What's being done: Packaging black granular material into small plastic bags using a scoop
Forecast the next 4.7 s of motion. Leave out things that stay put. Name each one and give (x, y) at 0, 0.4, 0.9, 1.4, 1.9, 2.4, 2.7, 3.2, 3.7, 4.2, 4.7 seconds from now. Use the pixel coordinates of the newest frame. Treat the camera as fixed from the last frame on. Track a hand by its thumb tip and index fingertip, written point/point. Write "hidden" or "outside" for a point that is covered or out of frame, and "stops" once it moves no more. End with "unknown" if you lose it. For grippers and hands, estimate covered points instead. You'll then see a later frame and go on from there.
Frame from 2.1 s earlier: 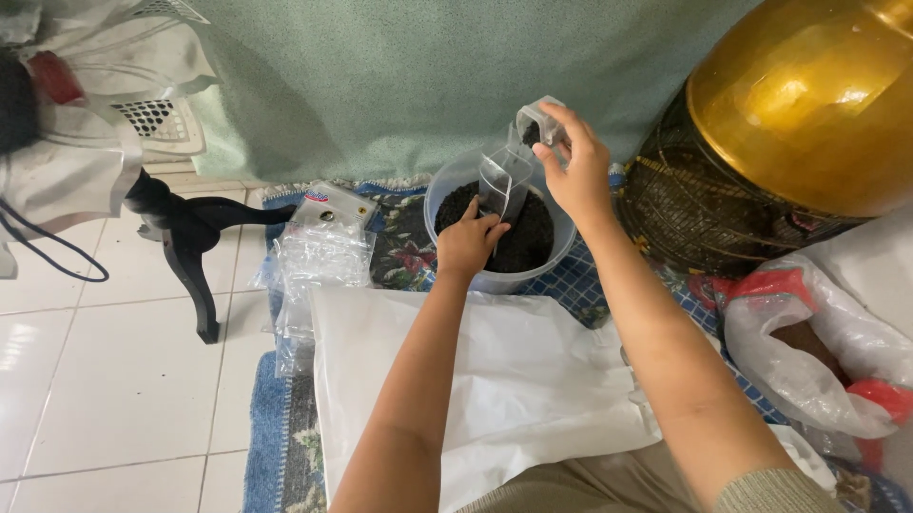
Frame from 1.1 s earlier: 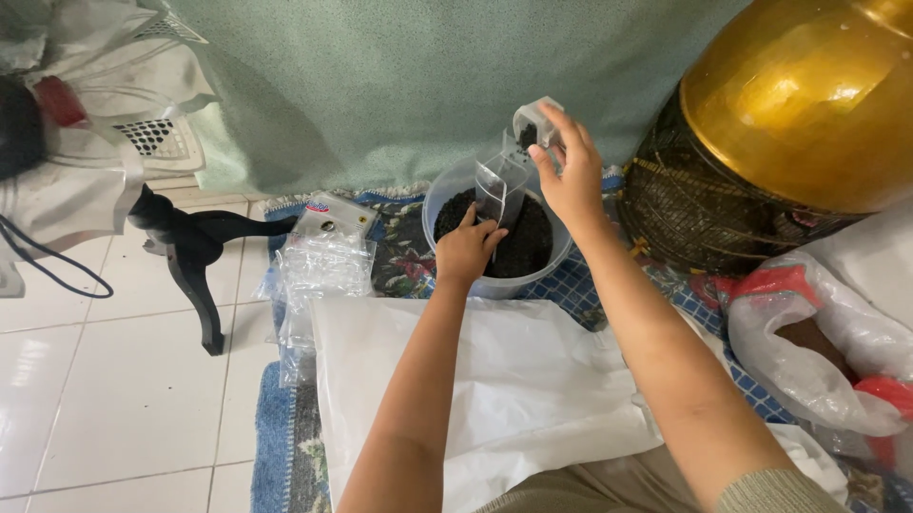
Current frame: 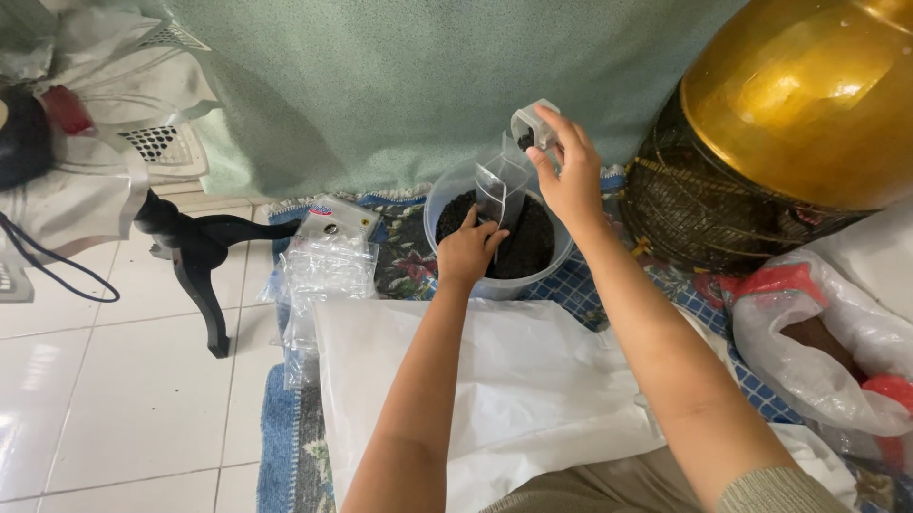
small translucent plastic scoop: (535, 125) (540, 120) (538, 118) (539, 116) (555, 119) (530, 236) (531, 237) hidden hidden hidden hidden
clear zip bag of black granules: (499, 191) (500, 190) (499, 189) (499, 188) (498, 188) (482, 196) (486, 202) (501, 224) (499, 231) (516, 233) (539, 276)
left hand: (506, 231)/(494, 241) (509, 232)/(497, 240) (508, 230)/(497, 241) (506, 230)/(495, 242) (508, 228)/(498, 237) (493, 204)/(469, 214) (461, 183)/(465, 190) (478, 188)/(480, 208) (465, 201)/(465, 219) (528, 225)/(518, 193) (547, 247)/(539, 246)
right hand: (530, 146)/(537, 112) (535, 138)/(567, 79) (533, 138)/(555, 82) (536, 138)/(567, 86) (550, 140)/(579, 89) (545, 223)/(560, 186) (549, 224)/(567, 188) (521, 224)/(536, 185) (528, 214)/(519, 211) (546, 194)/(544, 193) (591, 237)/(587, 238)

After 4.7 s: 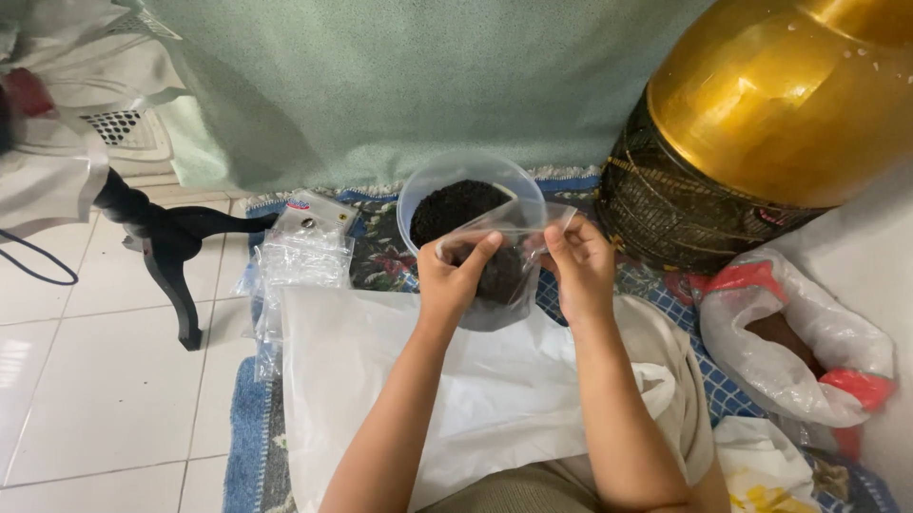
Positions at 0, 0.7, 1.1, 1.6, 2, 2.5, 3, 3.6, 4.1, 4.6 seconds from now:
clear zip bag of black granules: (499, 265) (486, 280) (491, 248) (497, 272) (491, 295) (489, 286) (490, 280) (490, 289) stops
left hand: (506, 236)/(499, 235) (487, 246)/(485, 250) (489, 229)/(483, 226) (492, 243)/(495, 248) (488, 263)/(486, 257) (481, 256)/(480, 257) (482, 256)/(480, 261) (492, 278)/(492, 268) (489, 276)/(487, 271) (504, 278)/(500, 272)
right hand: (551, 228)/(548, 230) (521, 248)/(518, 243) (520, 253)/(542, 254) (538, 250)/(545, 241) (532, 254)/(541, 257) (531, 255)/(539, 259) (522, 262)/(532, 260) (510, 277)/(516, 275) (505, 279)/(514, 274) (511, 272)/(517, 267)

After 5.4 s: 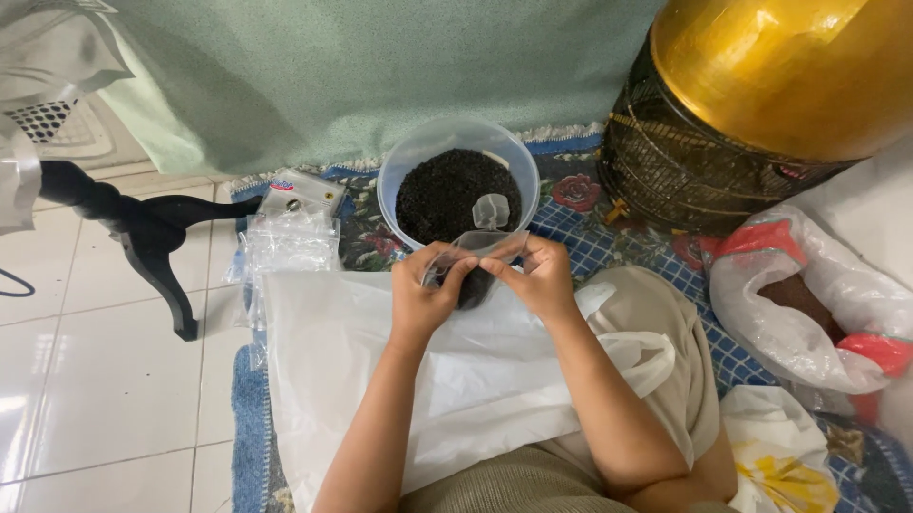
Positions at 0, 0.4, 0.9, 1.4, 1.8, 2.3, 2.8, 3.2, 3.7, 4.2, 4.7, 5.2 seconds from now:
clear zip bag of black granules: (474, 275) (468, 279) (474, 274) (463, 293) (468, 301) (470, 295) (473, 288) (470, 299) (479, 301) (473, 296) (474, 298) (479, 292)
left hand: (478, 259)/(476, 258) (479, 267)/(471, 255) (459, 256)/(449, 255) (460, 270)/(449, 272) (465, 289)/(460, 282) (468, 279)/(464, 276) (453, 274)/(443, 268) (457, 279)/(448, 276) (472, 289)/(469, 282) (462, 279)/(457, 273) (473, 286)/(461, 289) (446, 276)/(456, 295)
right hand: (481, 262)/(490, 255) (490, 253)/(496, 249) (493, 255)/(505, 250) (472, 276)/(481, 275) (470, 283)/(479, 280) (478, 271)/(483, 266) (492, 263)/(499, 256) (484, 278)/(494, 270) (486, 281)/(498, 276) (485, 278)/(489, 268) (477, 279)/(489, 270) (532, 238)/(510, 262)

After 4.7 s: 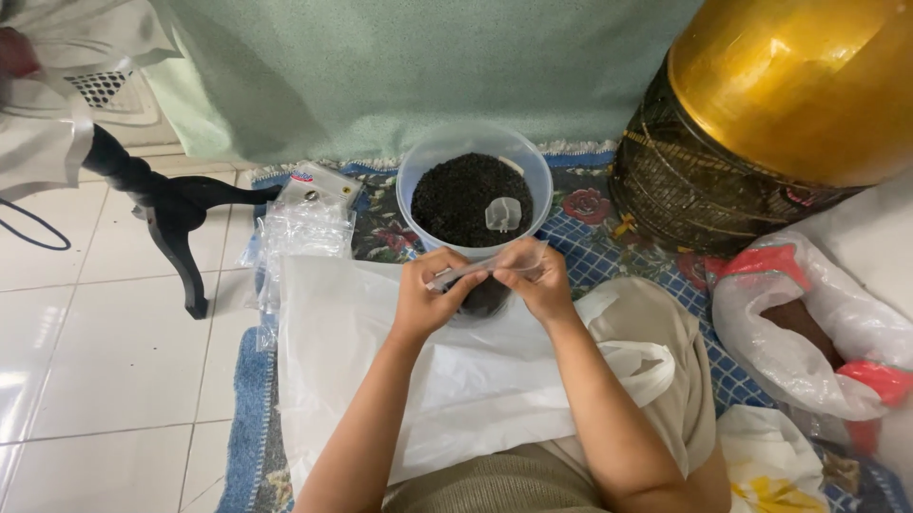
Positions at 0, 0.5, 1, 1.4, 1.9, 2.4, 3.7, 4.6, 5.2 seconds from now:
clear zip bag of black granules: (484, 289) (489, 286) (452, 280) (446, 304) (441, 307) (436, 298) (568, 195) (548, 197) (536, 235)
large white plastic carrier bag: (465, 370) (465, 370) (465, 370) (465, 370) (465, 370) (465, 370) (465, 370) (465, 370) (431, 386)
left hand: (484, 275)/(473, 278) (458, 266)/(466, 285) (386, 226)/(416, 222) (443, 279)/(457, 292) (464, 307)/(454, 306) (398, 268)/(435, 283) (568, 214)/(548, 206) (541, 255)/(538, 233) (454, 286)/(463, 276)
right hand: (488, 272)/(500, 264) (543, 237)/(520, 260) (483, 293)/(465, 291) (467, 290)/(453, 329) (463, 268)/(480, 279) (449, 300)/(451, 265) (571, 220)/(592, 218) (545, 228)/(558, 207) (501, 299)/(501, 276)

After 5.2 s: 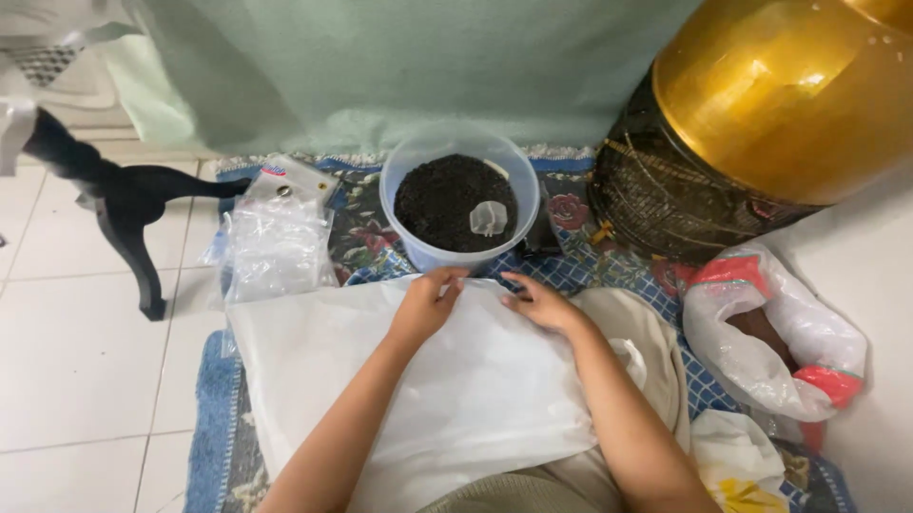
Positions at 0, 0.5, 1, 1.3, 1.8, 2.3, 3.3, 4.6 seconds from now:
empty clear zip bag: hidden hidden hidden hidden (286, 275) (281, 264) (489, 154) (492, 175)
large white plastic carrier bag: (442, 388) (496, 387) (462, 374) stops
left hand: (460, 285)/(470, 275) (483, 294)/(485, 284) (408, 251)/(411, 240) (287, 279)/(274, 275) (288, 301)/(249, 299) (255, 267)/(261, 250) (499, 238)/(474, 171) (492, 215)/(485, 202)
right hand: (502, 300)/(502, 277) (587, 315)/(574, 295) (282, 202)/(264, 180) (323, 250)/(323, 237) (325, 272)/(316, 259) (303, 256)/(290, 203) (474, 206)/(493, 212) (495, 201)/(497, 196)

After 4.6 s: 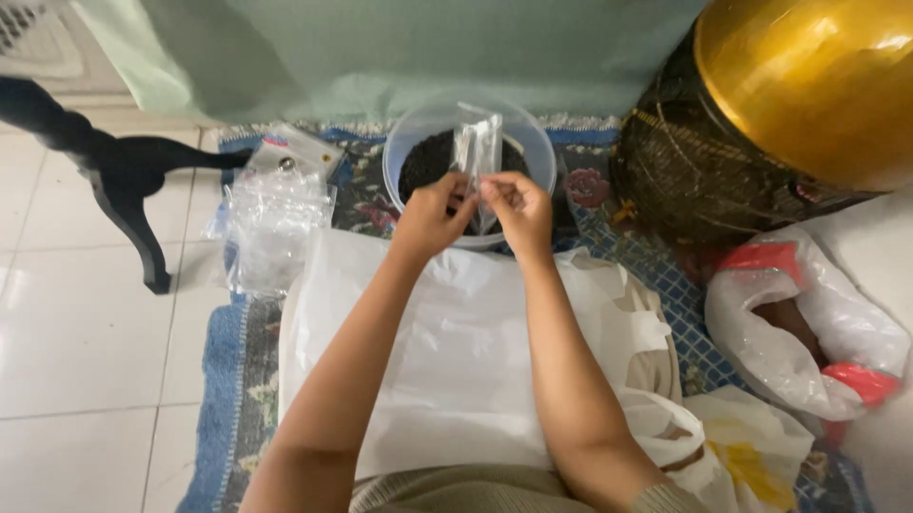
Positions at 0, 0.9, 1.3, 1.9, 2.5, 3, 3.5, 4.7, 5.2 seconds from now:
left hand: (479, 199)/(471, 185) (478, 193)/(464, 212) (477, 193)/(463, 214) (477, 193)/(463, 212) (479, 194)/(465, 214) (478, 194)/(464, 213) (478, 194)/(465, 215) (479, 209)/(483, 160) (490, 213)/(506, 164)
right hand: (482, 184)/(485, 177) (484, 178)/(487, 178) (483, 180)/(486, 179) (483, 178)/(485, 178) (483, 180)/(486, 180) (482, 179)/(485, 178) (482, 180)/(484, 179) (502, 175)/(493, 156) (499, 176)/(508, 151)

